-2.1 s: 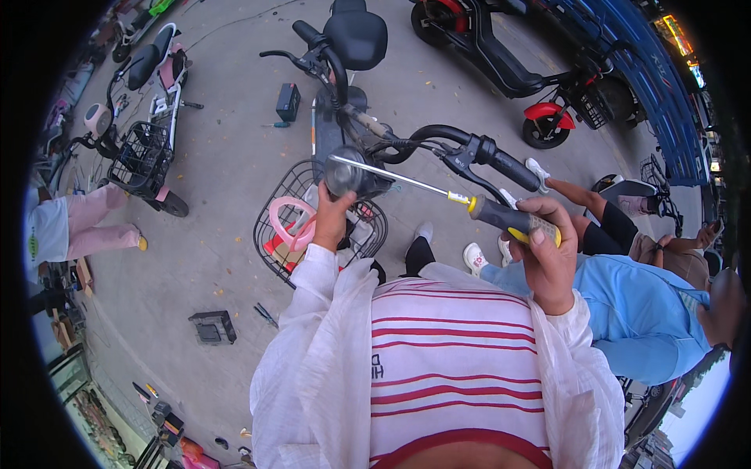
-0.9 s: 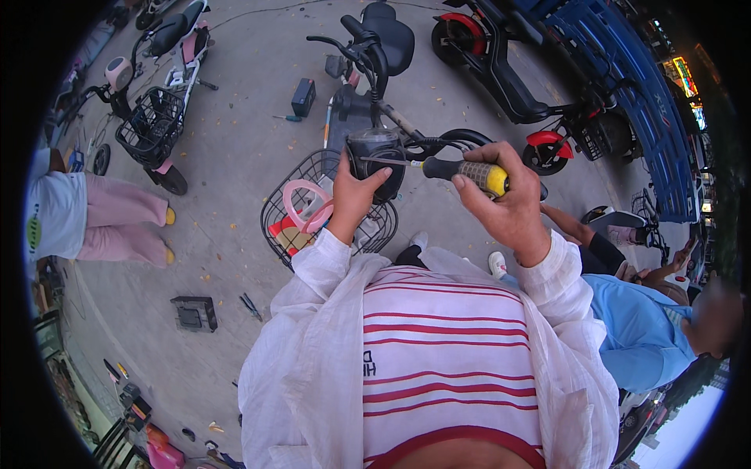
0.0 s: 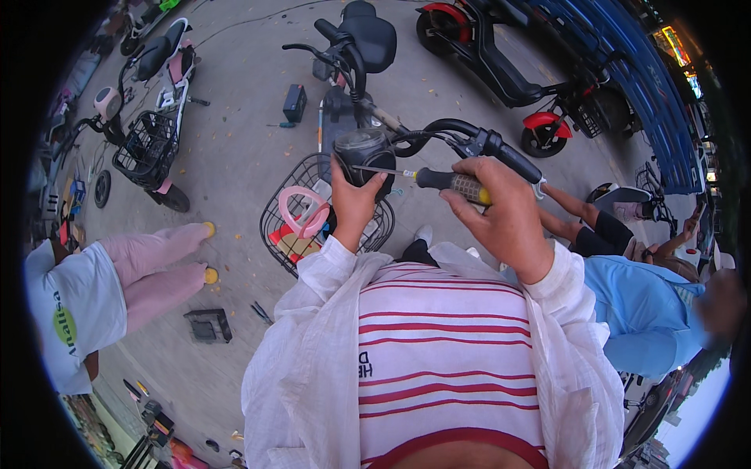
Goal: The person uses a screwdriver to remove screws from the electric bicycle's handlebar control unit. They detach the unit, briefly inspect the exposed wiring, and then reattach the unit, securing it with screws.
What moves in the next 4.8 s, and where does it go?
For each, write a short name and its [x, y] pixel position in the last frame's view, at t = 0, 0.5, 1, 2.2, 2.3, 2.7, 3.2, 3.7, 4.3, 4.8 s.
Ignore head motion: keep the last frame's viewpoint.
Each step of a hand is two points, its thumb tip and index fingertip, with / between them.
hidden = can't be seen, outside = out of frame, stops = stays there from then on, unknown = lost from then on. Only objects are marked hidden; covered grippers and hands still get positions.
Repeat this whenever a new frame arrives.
yellow and black screwdriver: [429, 178] [429, 186] [430, 181] [421, 183] [420, 184] [412, 187] [420, 180] [413, 162] [411, 151] [407, 144]
right hand: [449, 196]/[459, 170] [454, 211]/[448, 184] [448, 182]/[444, 185] [448, 201]/[429, 181] [446, 200]/[427, 180] [438, 209]/[421, 185] [441, 197]/[424, 172] [429, 173]/[440, 142] [434, 160]/[445, 130] [419, 155]/[424, 121]

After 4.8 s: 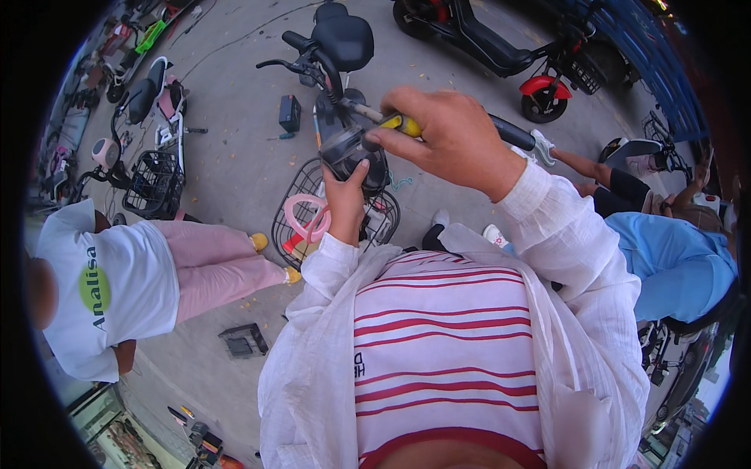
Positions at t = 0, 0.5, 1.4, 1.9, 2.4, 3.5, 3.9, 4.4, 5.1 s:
yellow and black screwdriver: [378, 136] [359, 122] [361, 121] [364, 123] [364, 126] stops
left hand: [367, 161]/[344, 146] [352, 163]/[339, 150] [351, 163]/[343, 153] [354, 165]/[340, 152] [355, 166]/[341, 153] [355, 163]/[342, 152] [354, 164]/[341, 153] [353, 164]/[352, 159] [330, 168]/[346, 164]
right hand: [392, 144]/[389, 109] [363, 118]/[362, 85] [368, 115]/[372, 82] [371, 114]/[382, 86] [374, 116]/[378, 85] [372, 106]/[377, 77] [379, 106]/[383, 82] [367, 116]/[374, 80] [365, 118]/[372, 76]

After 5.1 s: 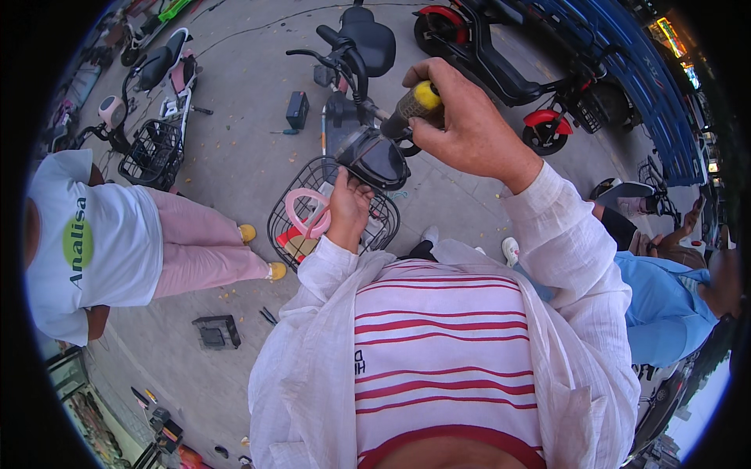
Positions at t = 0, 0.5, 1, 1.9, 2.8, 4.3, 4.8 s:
yellow and black screwdriver: [394, 125] [393, 124] [412, 185] [450, 174] [430, 184] [414, 164] [414, 165]
left hand: [341, 167]/[357, 165] [342, 167]/[354, 165] [333, 170]/[345, 164] [358, 153]/[362, 158] stops
right hand: [402, 120]/[415, 82] [415, 122]/[411, 87] [433, 197]/[447, 168] [468, 175]/[484, 154] [437, 194]/[470, 177] [432, 167]/[431, 141] [440, 168]/[428, 142]

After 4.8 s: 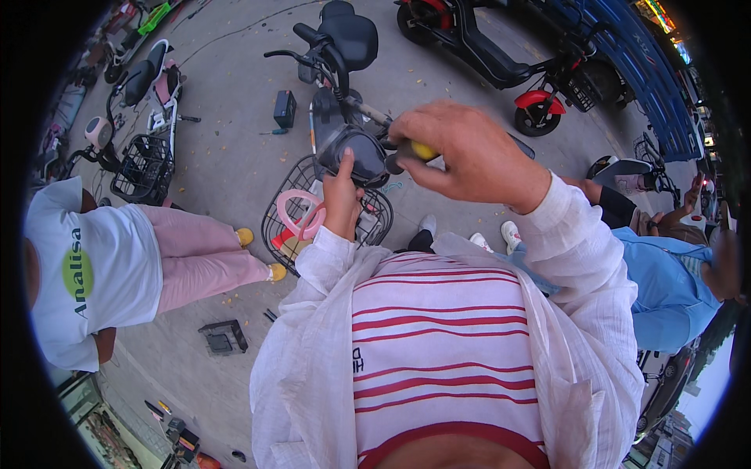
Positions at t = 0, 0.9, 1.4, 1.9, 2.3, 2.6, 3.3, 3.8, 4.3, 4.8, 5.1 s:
yellow and black screwdriver: [397, 162] [396, 160] [392, 161] [392, 161] [385, 158] [379, 155] [376, 158] [373, 164] [387, 159] [396, 150] [406, 147]
left hand: [348, 150]/[351, 156] [347, 151]/[355, 159] [344, 151]/[355, 160] [341, 150]/[356, 160] [338, 153]/[347, 152] [339, 157]/[346, 154] [326, 167]/[342, 160] [329, 165]/[346, 158] [340, 160]/[356, 157] stops
right hand: [425, 163]/[410, 137] [418, 164]/[410, 136] [408, 166]/[404, 134] [397, 163]/[399, 130] [388, 166]/[395, 140] [389, 172]/[385, 140] [389, 162]/[389, 129] [388, 168]/[383, 138] [401, 157]/[404, 126] [411, 143]/[423, 111] [421, 142]/[434, 114]

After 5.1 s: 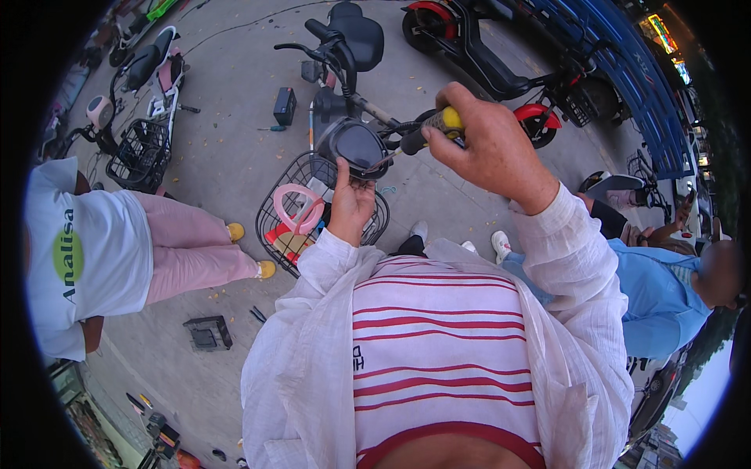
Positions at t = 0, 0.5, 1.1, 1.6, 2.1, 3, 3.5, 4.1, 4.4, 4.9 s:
yellow and black screwdriver: [414, 142] [401, 146] [397, 159] [403, 193] [449, 179] [424, 163] [409, 187] [417, 162] [413, 173] [407, 154]
left hand: [336, 158]/[355, 155] [342, 158]/[356, 155] [339, 160]/[355, 158] [333, 161]/[352, 163] [332, 161]/[351, 171] [352, 162]/[354, 156] [355, 163]/[359, 158] [358, 166]/[355, 157] [354, 164]/[354, 156] [353, 162]/[354, 155]
right hand: [429, 138]/[443, 113] [417, 142]/[417, 109] [436, 165]/[410, 150] [435, 213]/[427, 192] [464, 199]/[479, 174] [434, 181]/[444, 155] [412, 221]/[418, 194] [410, 166]/[447, 155] [412, 189]/[443, 176] [419, 168]/[418, 139]

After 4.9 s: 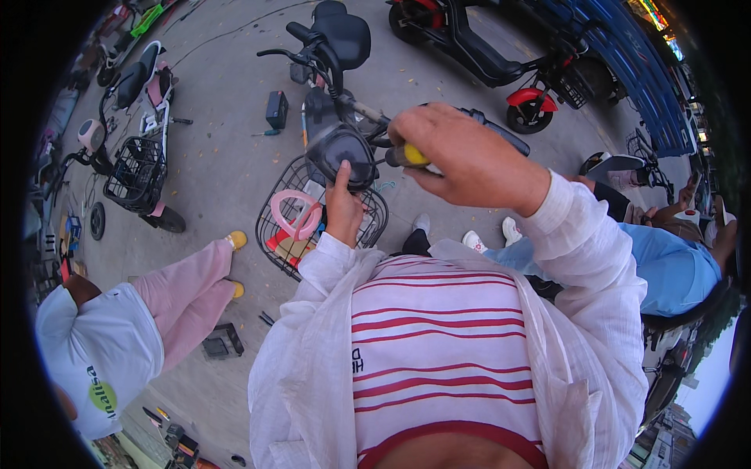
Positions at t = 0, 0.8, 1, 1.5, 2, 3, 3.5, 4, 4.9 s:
yellow and black screwdriver: [395, 156] [395, 156] [397, 156] [396, 153] [392, 154] [399, 151] [400, 153] [408, 153] [414, 195]
right hand: [409, 169]/[405, 139] [407, 165]/[403, 138] [413, 167]/[406, 137] [409, 168]/[402, 137] [405, 159]/[405, 134] [416, 162]/[414, 132] [423, 168]/[415, 134] [431, 166]/[422, 144] [376, 160]/[382, 158]

